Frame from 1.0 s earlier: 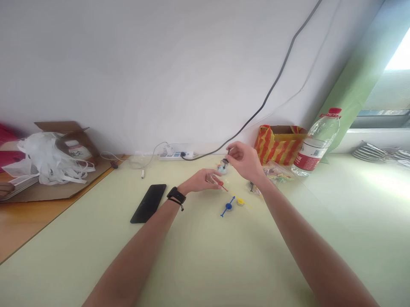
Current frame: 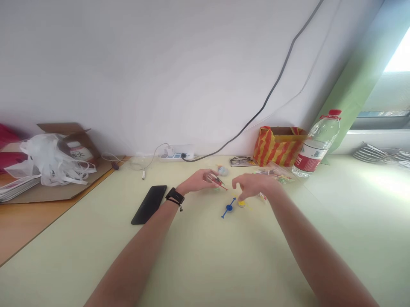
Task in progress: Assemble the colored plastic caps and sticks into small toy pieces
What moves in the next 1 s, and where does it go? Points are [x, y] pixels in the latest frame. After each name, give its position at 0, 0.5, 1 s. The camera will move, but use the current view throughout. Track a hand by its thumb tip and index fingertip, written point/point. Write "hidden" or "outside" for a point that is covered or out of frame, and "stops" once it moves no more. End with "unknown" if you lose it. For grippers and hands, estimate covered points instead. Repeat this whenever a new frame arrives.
blue plastic cap on stick: [229, 207] [225, 204] [230, 157]
yellow plastic cap on stick: [242, 203] [232, 210] [232, 210]
right hand: [240, 202]/[236, 192] [231, 200]/[232, 202] [234, 155]/[233, 156]

